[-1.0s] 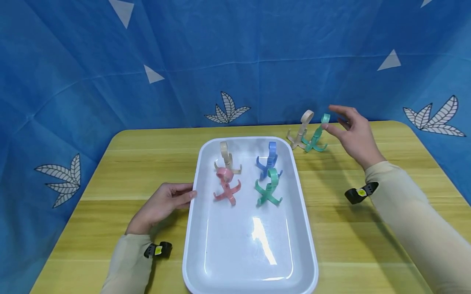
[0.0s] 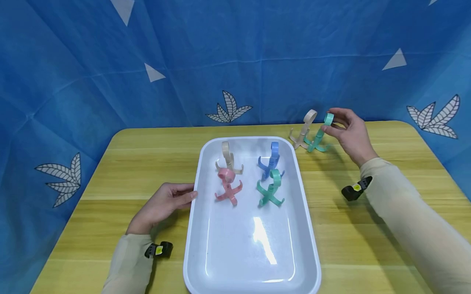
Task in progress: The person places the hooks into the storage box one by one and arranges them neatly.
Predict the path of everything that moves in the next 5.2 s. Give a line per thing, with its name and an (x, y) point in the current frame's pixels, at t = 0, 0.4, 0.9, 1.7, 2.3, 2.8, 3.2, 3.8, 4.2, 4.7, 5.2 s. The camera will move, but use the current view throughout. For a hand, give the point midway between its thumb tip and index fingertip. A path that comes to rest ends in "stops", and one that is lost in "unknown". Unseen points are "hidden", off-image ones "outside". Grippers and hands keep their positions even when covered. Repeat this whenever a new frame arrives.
green plastic hook: (318, 138) (319, 138) (325, 136) (340, 147) (339, 152) (339, 161) (334, 170) (324, 177) (316, 197) (300, 210) (277, 212)
right hand: (326, 118) (324, 120) (331, 119) (344, 129) (345, 136) (345, 145) (340, 156) (334, 169) (326, 186) (309, 201) (278, 202)

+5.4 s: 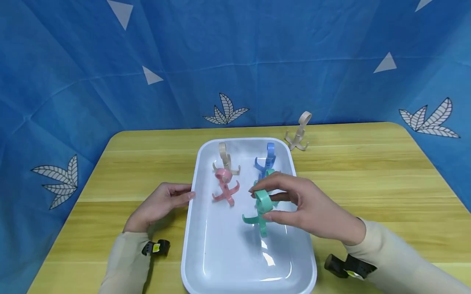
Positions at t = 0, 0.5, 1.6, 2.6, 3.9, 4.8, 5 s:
green plastic hook: (262, 212) (246, 218) (227, 220) stops
right hand: (259, 203) (237, 208) (223, 209) (293, 153) (314, 129) (314, 120) (312, 118)

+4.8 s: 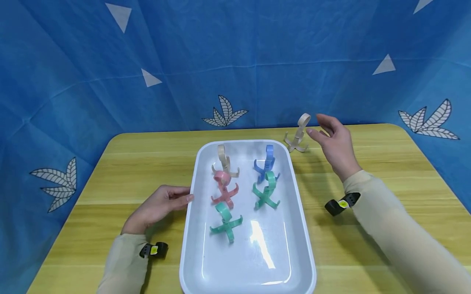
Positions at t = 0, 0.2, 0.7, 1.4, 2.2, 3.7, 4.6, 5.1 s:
beige plastic hook: (300, 134) (300, 134) (300, 134) (297, 132) (313, 133) (318, 161) (299, 188) (282, 204)
right hand: (313, 122) (311, 120) (308, 114) (304, 115) (317, 113) (326, 144) (308, 174) (295, 194)

